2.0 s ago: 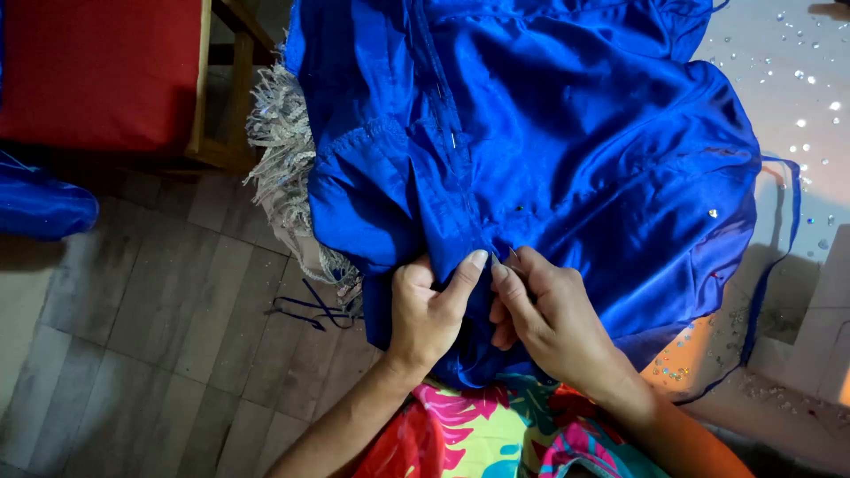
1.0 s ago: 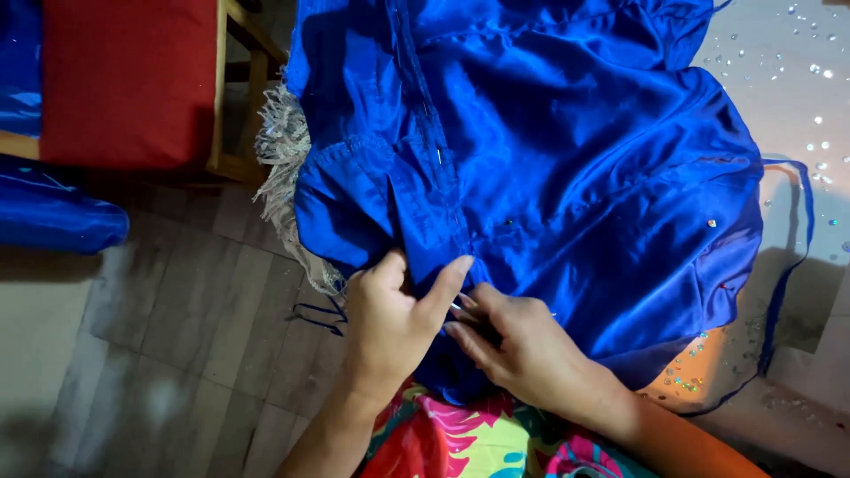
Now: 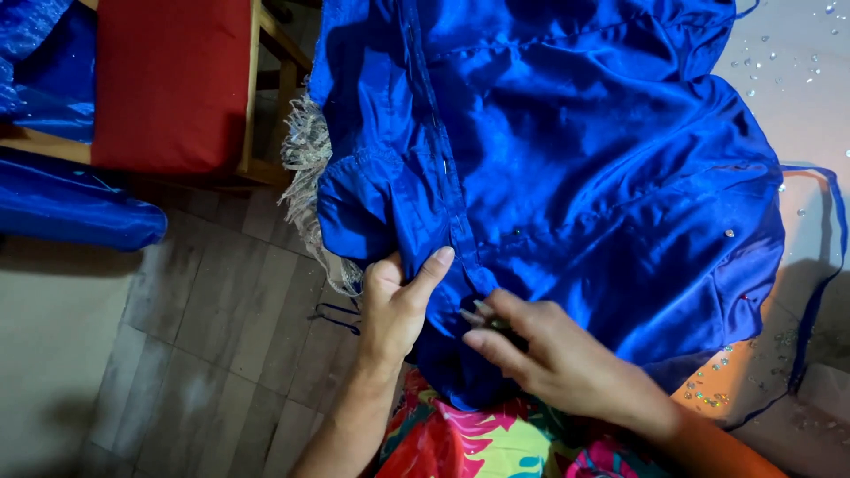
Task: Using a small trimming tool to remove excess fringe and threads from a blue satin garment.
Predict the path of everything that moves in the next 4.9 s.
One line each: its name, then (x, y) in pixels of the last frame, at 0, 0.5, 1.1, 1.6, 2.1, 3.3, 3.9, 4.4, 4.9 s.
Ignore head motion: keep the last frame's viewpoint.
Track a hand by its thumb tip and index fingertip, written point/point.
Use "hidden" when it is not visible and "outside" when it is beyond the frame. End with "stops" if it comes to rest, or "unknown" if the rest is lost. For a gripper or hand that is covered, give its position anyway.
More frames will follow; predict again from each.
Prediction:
blue satin garment: (545, 193) (538, 183) (551, 174) (542, 164) (523, 196) (616, 92) (531, 258) (523, 221) (516, 236)
blue-handled thread snips: (493, 321) (495, 217) (509, 227) (540, 190) hidden hidden (706, 395) (604, 443) outside
left hand: (446, 251)/(452, 255) (442, 253)/(420, 289) (432, 206)/(437, 182) (429, 204)/(425, 187) (518, 396)/(463, 344) unknown
right hand: (471, 336)/(485, 334) (473, 224)/(494, 232) (487, 235)/(500, 237) (517, 206)/(536, 211) outside unknown

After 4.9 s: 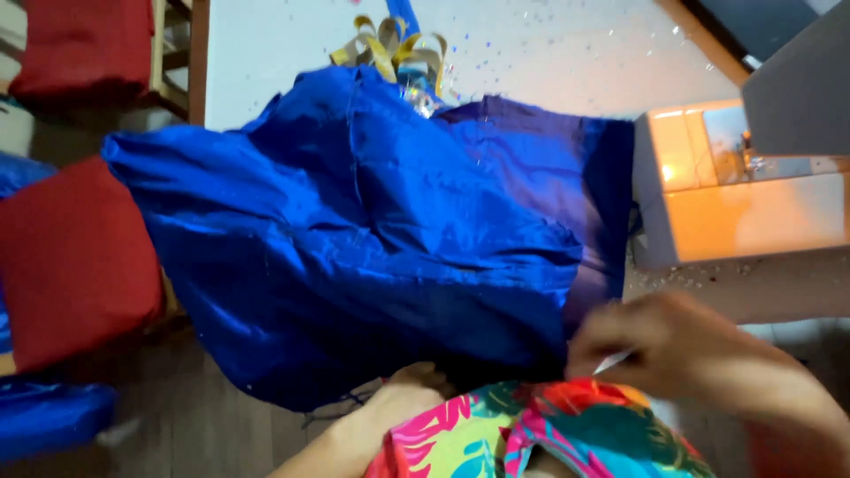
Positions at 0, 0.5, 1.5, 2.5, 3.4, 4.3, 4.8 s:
blue satin garment: (385, 239) (392, 221) (390, 242) (393, 244) (385, 237) (424, 192) (434, 186)
blue-handled thread snips: (622, 360) (609, 237) (560, 306) (620, 272) (429, 116) (369, 254) (355, 247)
left hand: (456, 406)/(441, 408) (515, 250)/(504, 247) (478, 228)/(475, 237) (423, 230)/(411, 183) (338, 206)/(309, 175) (308, 184)/(308, 189) (311, 180)/(306, 187)
right hand: (579, 369)/(578, 360) (563, 231)/(554, 245) (517, 322)/(563, 309) (565, 288)/(604, 239) (407, 134)/(418, 100) (372, 210)/(326, 241) (352, 208)/(331, 231)

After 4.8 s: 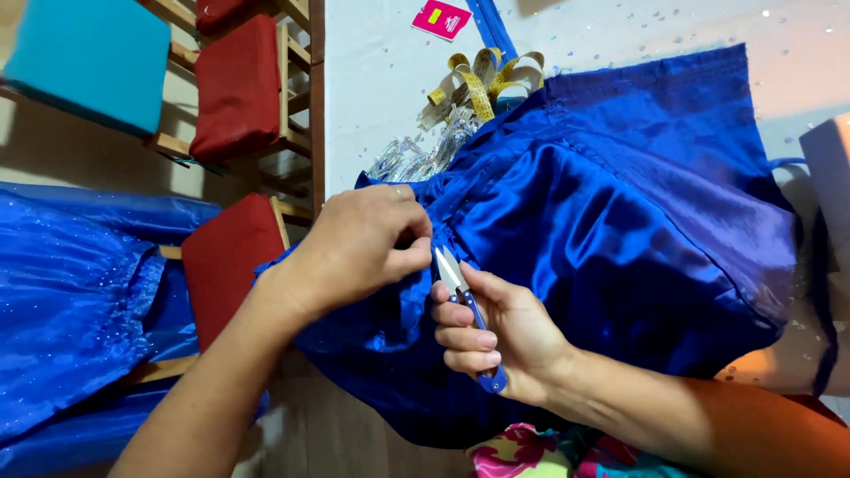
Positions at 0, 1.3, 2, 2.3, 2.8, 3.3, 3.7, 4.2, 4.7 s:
blue-handled thread snips: (466, 308) (455, 317) (455, 318) (455, 318) (453, 318) (455, 322) stops
left hand: (422, 242)/(417, 248) (414, 257)/(409, 267) (414, 258)/(410, 267) (415, 261)/(413, 267) (414, 263)/(414, 267) (414, 264)/(415, 267) (416, 263)/(416, 266) stops
right hand: (462, 267)/(444, 294) (442, 275)/(441, 302) stops

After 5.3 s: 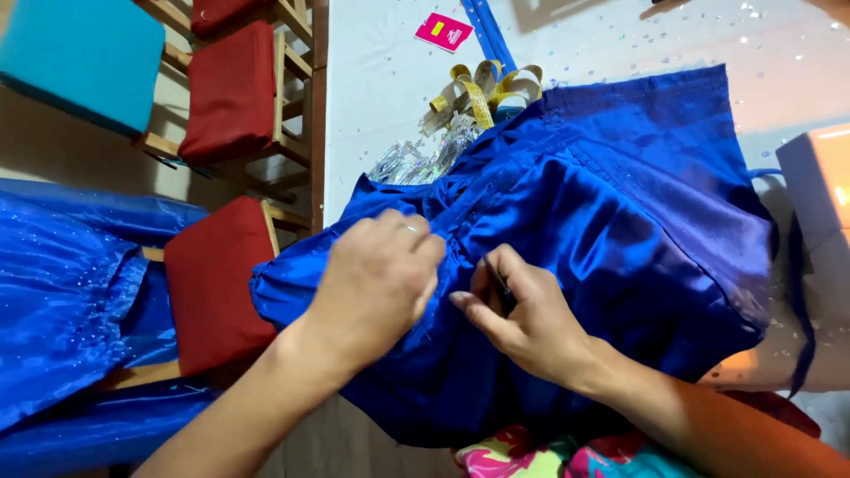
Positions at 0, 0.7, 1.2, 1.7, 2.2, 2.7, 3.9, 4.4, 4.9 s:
blue-handled thread snips: (498, 287) (496, 293) (498, 268) (529, 338) (502, 333) (499, 330) (495, 329) stops
left hand: (434, 262)/(427, 259) (440, 239)/(427, 248) (451, 261)/(447, 271) (456, 273)/(462, 277) stops
right hand: (457, 301)/(483, 298) (461, 300)/(478, 284) (452, 285)/(480, 275) (518, 290)/(491, 332) (490, 288)/(481, 321) (486, 285)/(480, 315) stops

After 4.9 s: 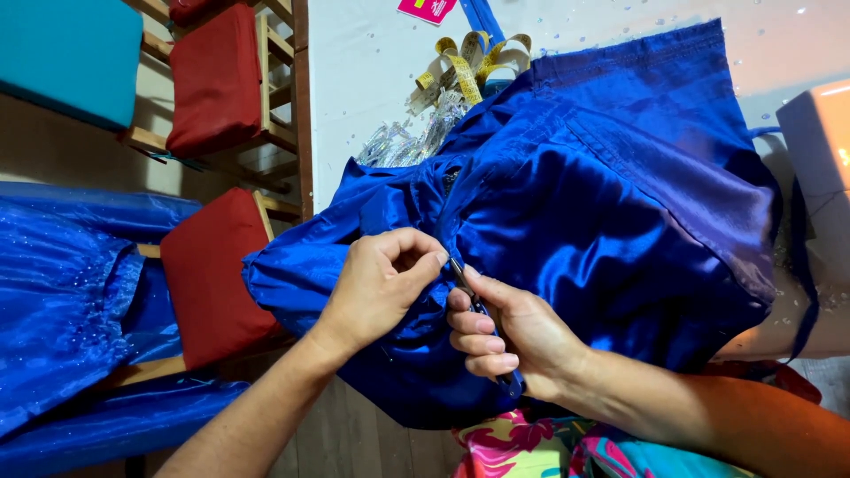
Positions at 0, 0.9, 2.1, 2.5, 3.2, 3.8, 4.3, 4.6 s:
blue satin garment: (526, 228) (527, 229) (526, 229) (526, 229) (515, 238) (504, 259) (484, 254) (530, 232)
blue-handled thread snips: (479, 312) (479, 309) (478, 306) (476, 303) (497, 251) hidden hidden hidden
left hand: (440, 254)/(445, 264) (438, 251)/(443, 258) (436, 248)/(444, 254) (432, 249)/(439, 255) (440, 239)/(435, 224) (454, 248)/(437, 251) (351, 359)/(377, 320) (496, 295)/(501, 290)
right hand: (465, 267)/(464, 302) (466, 265)/(463, 299) (463, 258)/(462, 290) (464, 256)/(459, 294) (450, 261)/(465, 248) (574, 296)/(625, 221) outside (636, 20)/(629, 3)

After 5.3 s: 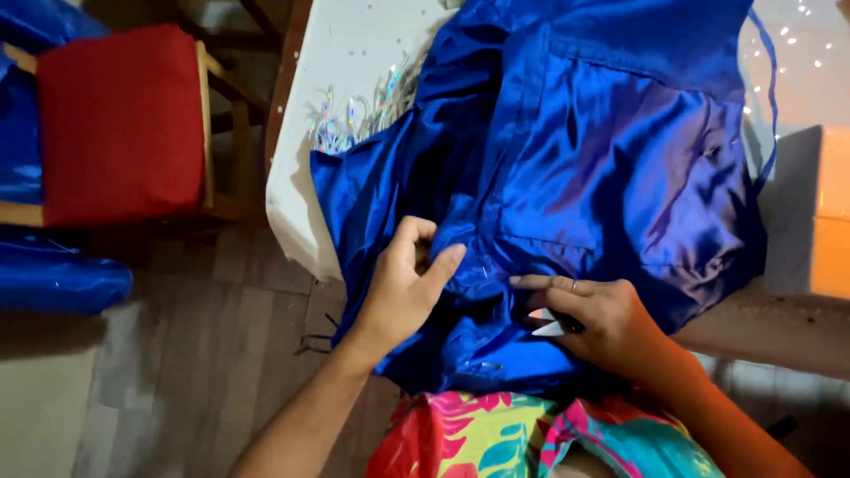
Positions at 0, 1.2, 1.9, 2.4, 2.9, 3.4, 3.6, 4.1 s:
blue satin garment: (545, 193) (580, 203) stops
blue-handled thread snips: (560, 323) (532, 272) (510, 280) stops
left hand: (456, 246)/(438, 241) (478, 226)/(475, 232) (475, 224)/(477, 226) (475, 224)/(478, 227) (476, 227)/(481, 230) (481, 217)/(473, 214) (481, 216)/(469, 217) (475, 224)/(475, 223)
right hand: (522, 316)/(539, 317) (536, 231)/(488, 261) (503, 238)/(482, 268) stops

